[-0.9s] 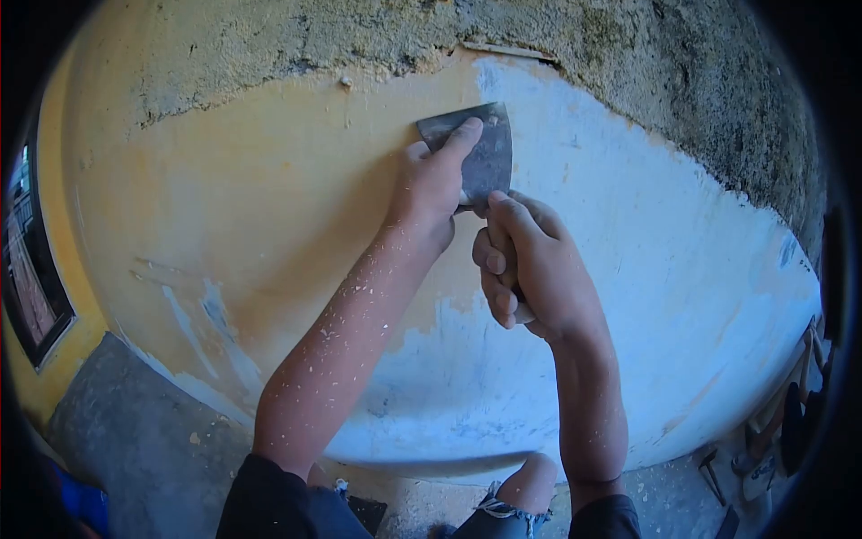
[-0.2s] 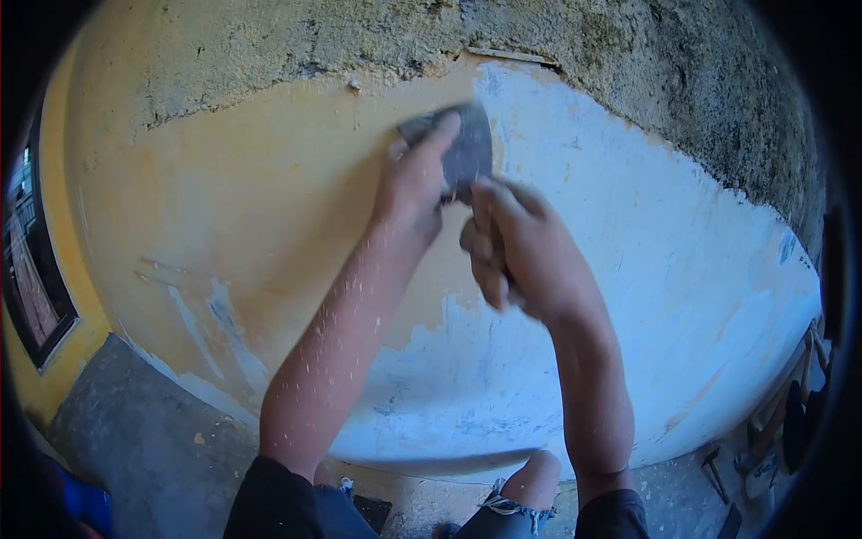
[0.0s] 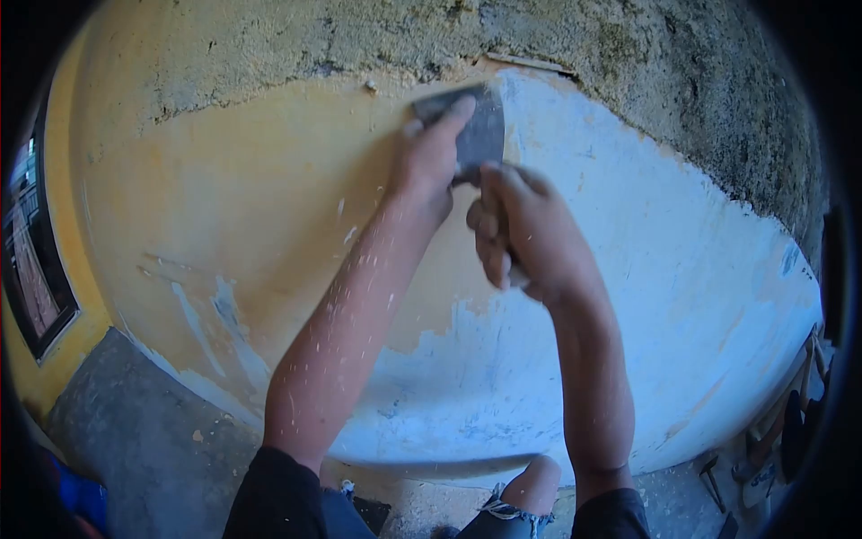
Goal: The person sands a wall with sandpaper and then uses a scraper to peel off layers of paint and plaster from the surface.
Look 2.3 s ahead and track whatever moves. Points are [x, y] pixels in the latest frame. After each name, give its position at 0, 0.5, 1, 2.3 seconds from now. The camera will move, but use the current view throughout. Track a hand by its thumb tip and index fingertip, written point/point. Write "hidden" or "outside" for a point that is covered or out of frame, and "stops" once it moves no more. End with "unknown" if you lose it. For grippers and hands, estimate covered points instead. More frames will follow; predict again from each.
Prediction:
wide metal paint scraper: [475, 146] [485, 163] [473, 137] [442, 167]
left hand: [470, 102]/[469, 105] [487, 102]/[484, 107] [465, 93]/[468, 101] [453, 137]/[467, 144]
right hand: [495, 168]/[467, 196] [503, 171]/[484, 206] [492, 164]/[470, 193] [439, 193]/[421, 222]

